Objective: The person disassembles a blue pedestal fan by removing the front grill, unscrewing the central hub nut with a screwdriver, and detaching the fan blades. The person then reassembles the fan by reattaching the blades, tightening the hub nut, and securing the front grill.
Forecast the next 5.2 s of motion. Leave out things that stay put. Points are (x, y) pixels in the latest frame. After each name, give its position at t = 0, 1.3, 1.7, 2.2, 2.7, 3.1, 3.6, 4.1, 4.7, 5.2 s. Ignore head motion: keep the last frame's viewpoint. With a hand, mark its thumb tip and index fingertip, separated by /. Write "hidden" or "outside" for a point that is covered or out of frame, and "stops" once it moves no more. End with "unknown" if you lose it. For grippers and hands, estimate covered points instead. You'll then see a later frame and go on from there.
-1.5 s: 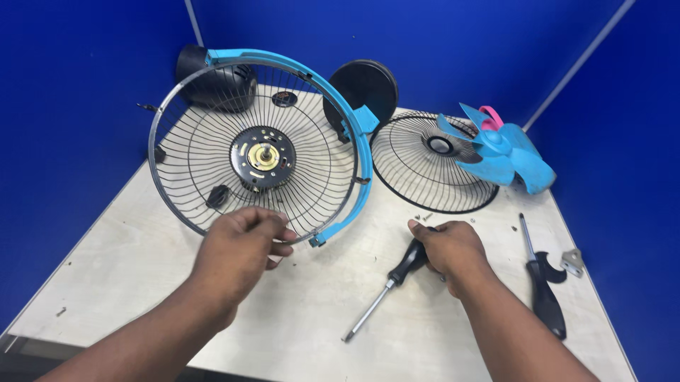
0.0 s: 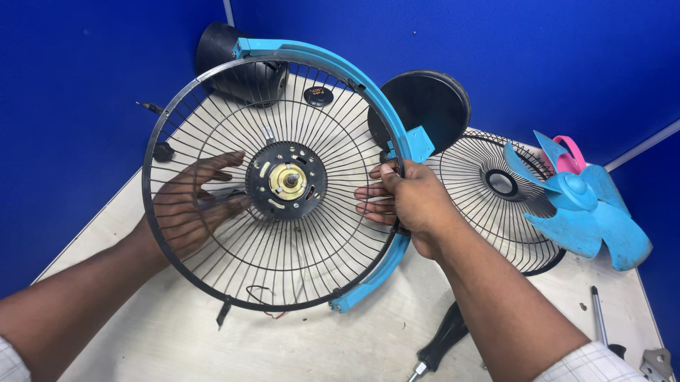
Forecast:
left hand: (251, 207)/(240, 161) (296, 232)/(279, 167) (294, 233)/(284, 166) (298, 232)/(274, 172) (298, 222)/(287, 177) (293, 235)/(277, 179) (269, 249)/(251, 157) (81, 212)/(91, 200) outside/(402, 381) outside/(455, 341)
right hand: (387, 169)/(372, 178) (376, 162)/(368, 173) (376, 162)/(369, 174) (379, 165)/(371, 173) (378, 165)/(369, 175) (379, 165)/(371, 174) (373, 170)/(378, 171) (358, 204)/(369, 189) (513, 358)/(499, 346) outside

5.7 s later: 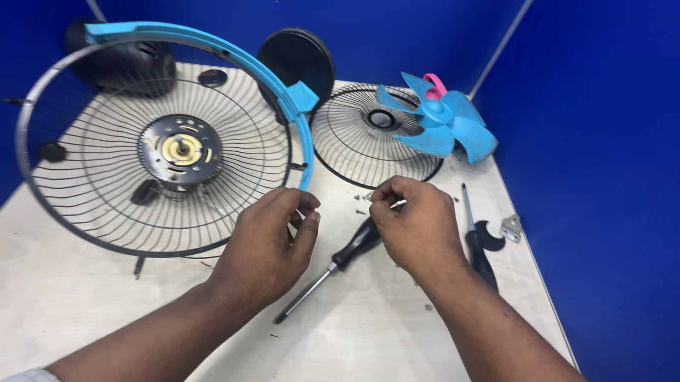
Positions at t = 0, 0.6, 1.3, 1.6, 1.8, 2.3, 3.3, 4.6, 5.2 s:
small metal screw: (370, 196) (198, 117) (188, 120) hidden hidden hidden hidden hidden hidden
left hand: (315, 220)/(311, 210) (157, 136)/(151, 111) (164, 138)/(166, 126) (163, 142)/(165, 126) (167, 148)/(167, 130) (165, 150)/(166, 127) stops
right hand: (377, 209)/(375, 206) (208, 118)/(206, 118) (192, 116)/(197, 120) (178, 113)/(187, 123) (174, 106)/(187, 121) (188, 108)/(205, 128) (189, 108)/(205, 117) (180, 114)/(187, 115) (173, 110)/(191, 120)

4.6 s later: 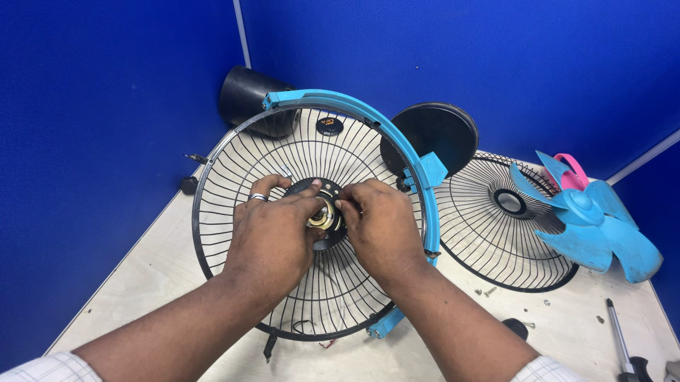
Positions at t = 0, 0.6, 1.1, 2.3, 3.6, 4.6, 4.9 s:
large black-handled screwdriver: (513, 329) (513, 329) (513, 329) (513, 329) (480, 286) (437, 213) (433, 210)
left hand: (313, 236)/(320, 208) (314, 235)/(323, 207) (315, 237)/(323, 203) (406, 289)/(410, 238) (474, 303)/(473, 273) (344, 225)/(339, 223) (341, 222)/(339, 221)
right hand: (340, 204)/(342, 202) (333, 198)/(343, 207) (331, 197)/(345, 215) (484, 317)/(480, 322) (588, 279)/(599, 260) (498, 210)/(528, 158) (491, 209)/(522, 157)

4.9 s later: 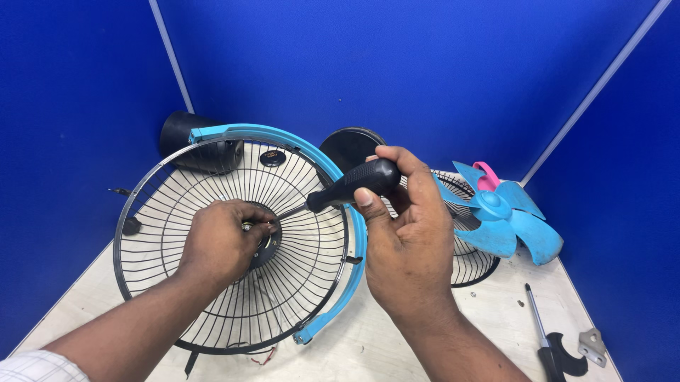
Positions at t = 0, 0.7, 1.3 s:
large black-handled screwdriver: (320, 201) (293, 196) (302, 204)
right hand: (357, 192)/(375, 151) (309, 181)/(318, 147) (307, 183)/(332, 163)

